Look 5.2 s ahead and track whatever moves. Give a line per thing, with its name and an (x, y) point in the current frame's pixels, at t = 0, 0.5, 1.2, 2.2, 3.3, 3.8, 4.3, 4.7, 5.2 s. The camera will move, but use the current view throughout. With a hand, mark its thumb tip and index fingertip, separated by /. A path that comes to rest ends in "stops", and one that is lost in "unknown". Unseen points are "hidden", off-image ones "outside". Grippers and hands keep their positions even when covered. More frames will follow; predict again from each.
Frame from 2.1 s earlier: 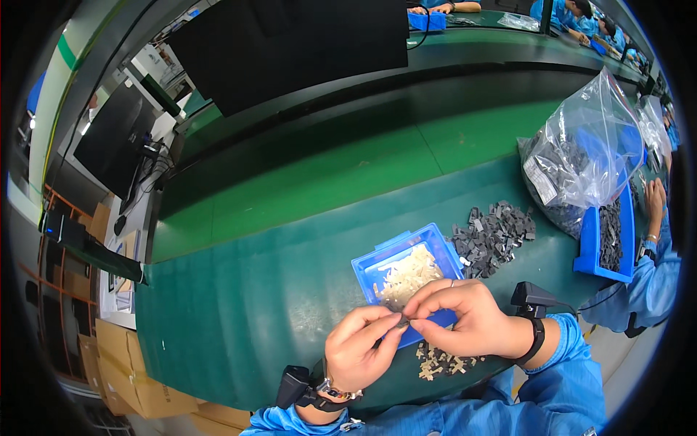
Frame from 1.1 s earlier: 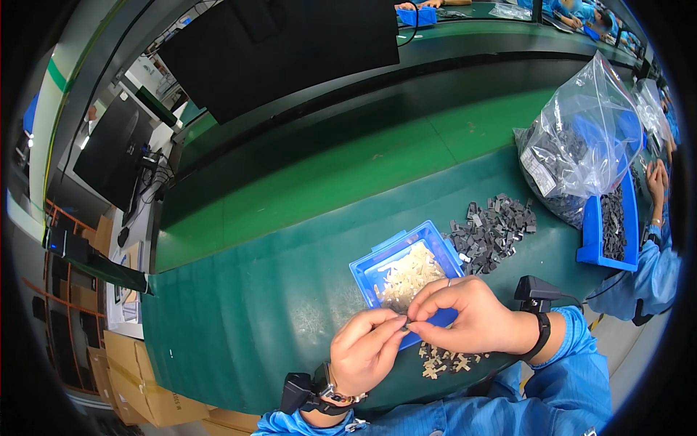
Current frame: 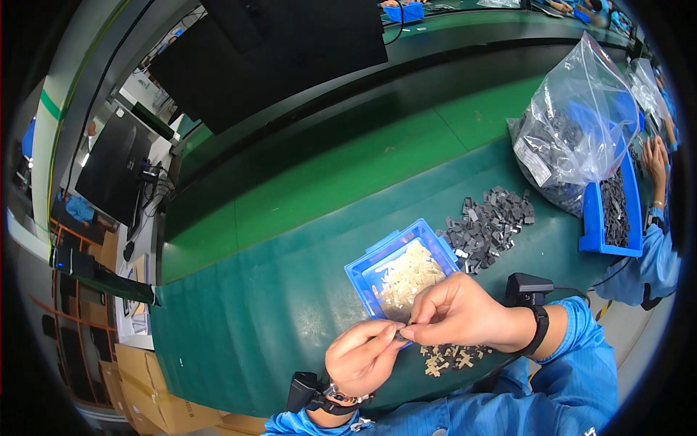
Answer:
small dark gray plastic part: (400, 334) (397, 328) (385, 335) (379, 347) hidden hidden hidden hidden hidden
left hand: (403, 339)/(397, 326) (395, 333)/(389, 326) (381, 338)/(381, 337) (385, 343)/(367, 347) unknown
right hand: (405, 334)/(414, 340) (405, 332)/(401, 325) (388, 348)/(372, 325) (390, 358)/(382, 347) (570, 269)/(576, 255) (455, 347)/(453, 334) (435, 343)/(440, 336) (423, 297)/(418, 301) (408, 308)/(398, 300)

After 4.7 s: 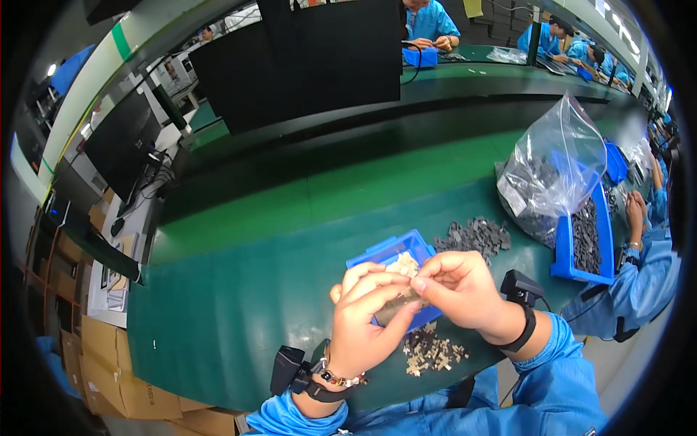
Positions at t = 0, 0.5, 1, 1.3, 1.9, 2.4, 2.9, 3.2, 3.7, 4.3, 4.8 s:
tiny black adhesive pad: (413, 287) hidden hidden hidden hidden (395, 298) (395, 300) hidden hidden hidden (405, 294)
left hand: (409, 305)/(405, 289) (380, 304)/(379, 298) (377, 308)/(377, 303) (377, 310)/(377, 306) (382, 304)/(382, 300) (387, 305)/(389, 301) (388, 309)/(385, 300) (399, 308)/(401, 301) (398, 310)/(400, 306) (390, 305)/(391, 306) (387, 313)/(395, 304)
right hand: (412, 288)/(407, 291) (394, 304)/(387, 294) (393, 312)/(384, 302) (392, 314)/(383, 304) (421, 301)/(406, 283) (404, 304)/(402, 296) (406, 302)/(403, 296) (413, 306)/(410, 301) (413, 305)/(412, 302) (410, 303)/(407, 299) (419, 294)/(415, 290)

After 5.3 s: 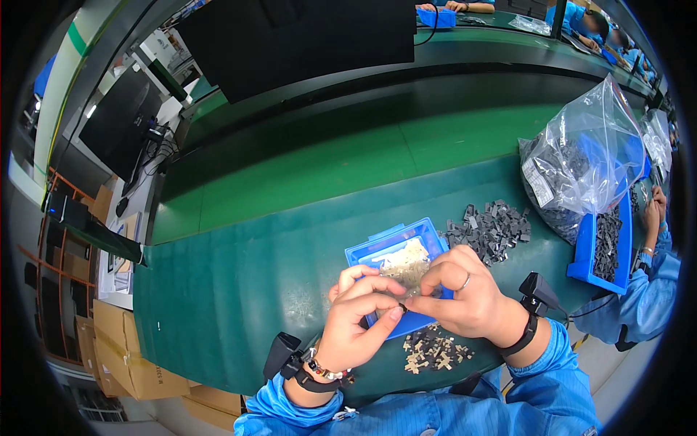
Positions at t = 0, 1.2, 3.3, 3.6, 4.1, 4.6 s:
tiny black adhesive pad: (402, 306) (462, 186) (412, 302) (414, 306) hidden hidden
small dark gray plastic part: hidden hidden (406, 303) (408, 308) (409, 330) (407, 321)
right hand: (426, 312)/(411, 304) (475, 205)/(471, 189) (416, 309)/(418, 304) (415, 318)/(423, 312) (420, 339)/(417, 325) (417, 336)/(407, 317)

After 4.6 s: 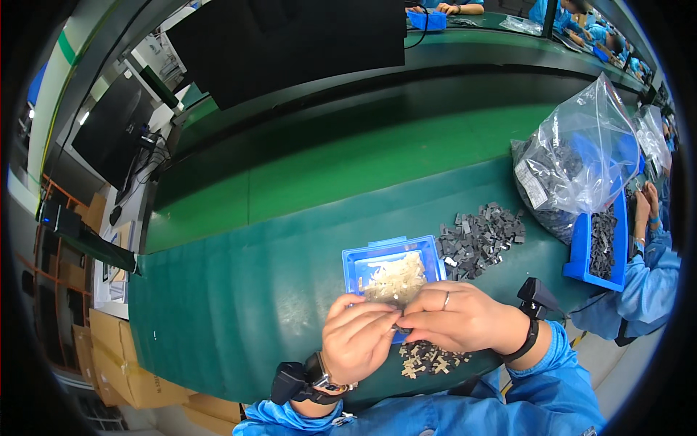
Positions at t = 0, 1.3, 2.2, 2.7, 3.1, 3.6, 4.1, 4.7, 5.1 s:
tiny black adhesive pad: hidden hidden (415, 316) (386, 299) (392, 305) (388, 299) (389, 288) (392, 302) (390, 304)
left hand: (387, 321)/(393, 319) (377, 297)/(381, 289) (390, 306)/(393, 299) (383, 304)/(385, 299) (387, 308)/(389, 308) (379, 308)/(384, 308) (368, 300)/(374, 300) (382, 308)/(384, 303) (383, 308)/(387, 306)
right hand: (410, 341)/(400, 323) (447, 328)/(440, 320) (432, 327)/(419, 317) (398, 308)/(390, 300) (404, 310)/(394, 302) (405, 314)/(398, 301) (409, 301)/(398, 289) (402, 309)/(400, 303) (406, 313)/(395, 306)

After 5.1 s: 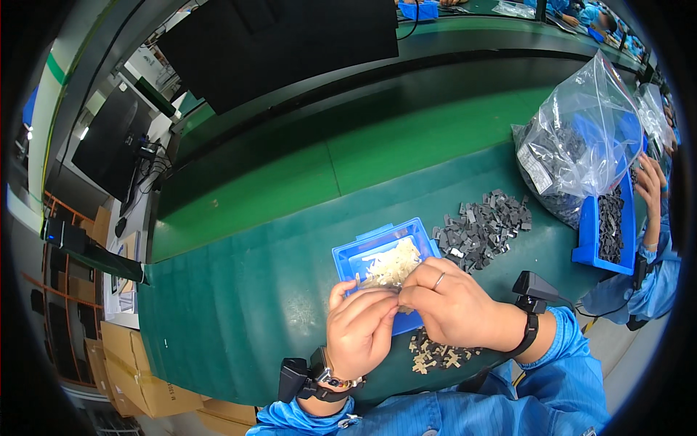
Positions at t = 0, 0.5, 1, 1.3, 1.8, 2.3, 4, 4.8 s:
tiny black adhesive pad: (399, 300) (398, 301) (411, 287) (411, 289) (395, 311) stops
left hand: (391, 304)/(396, 302) (391, 304)/(395, 304) (373, 302)/(381, 298) (376, 311)/(381, 312) (388, 312)/(387, 320) (386, 309)/(388, 316) (396, 314)/(397, 316) (398, 314)/(397, 319)
right hand: (415, 308)/(403, 302) (416, 310)/(406, 301) (425, 297)/(416, 290) (424, 295)/(415, 288) (418, 320)/(406, 310) (415, 313)/(408, 306) (406, 316)/(404, 281) (413, 309)/(409, 283)

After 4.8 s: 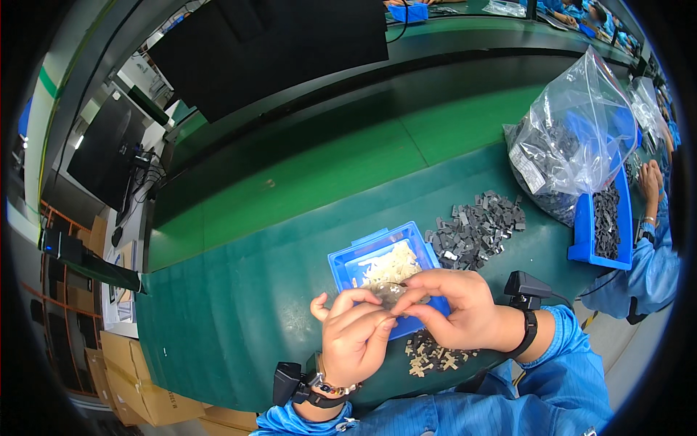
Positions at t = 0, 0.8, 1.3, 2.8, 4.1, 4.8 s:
tiny black adhesive pad: (392, 314) (469, 169) (434, 185) (408, 306) hidden hidden
small dark gray plastic part: hidden hidden hidden (397, 306) (401, 311) (404, 323)
left hand: (393, 317)/(392, 323) (395, 322)/(396, 322) (399, 322)/(401, 321) (381, 315)/(387, 307) (384, 316)/(390, 310) (388, 325)/(395, 319)
right hand: (407, 313)/(402, 287) (479, 192)/(473, 169) (464, 208)/(442, 185) (415, 310)/(416, 308) (412, 313)/(415, 309) (413, 332)/(419, 326)

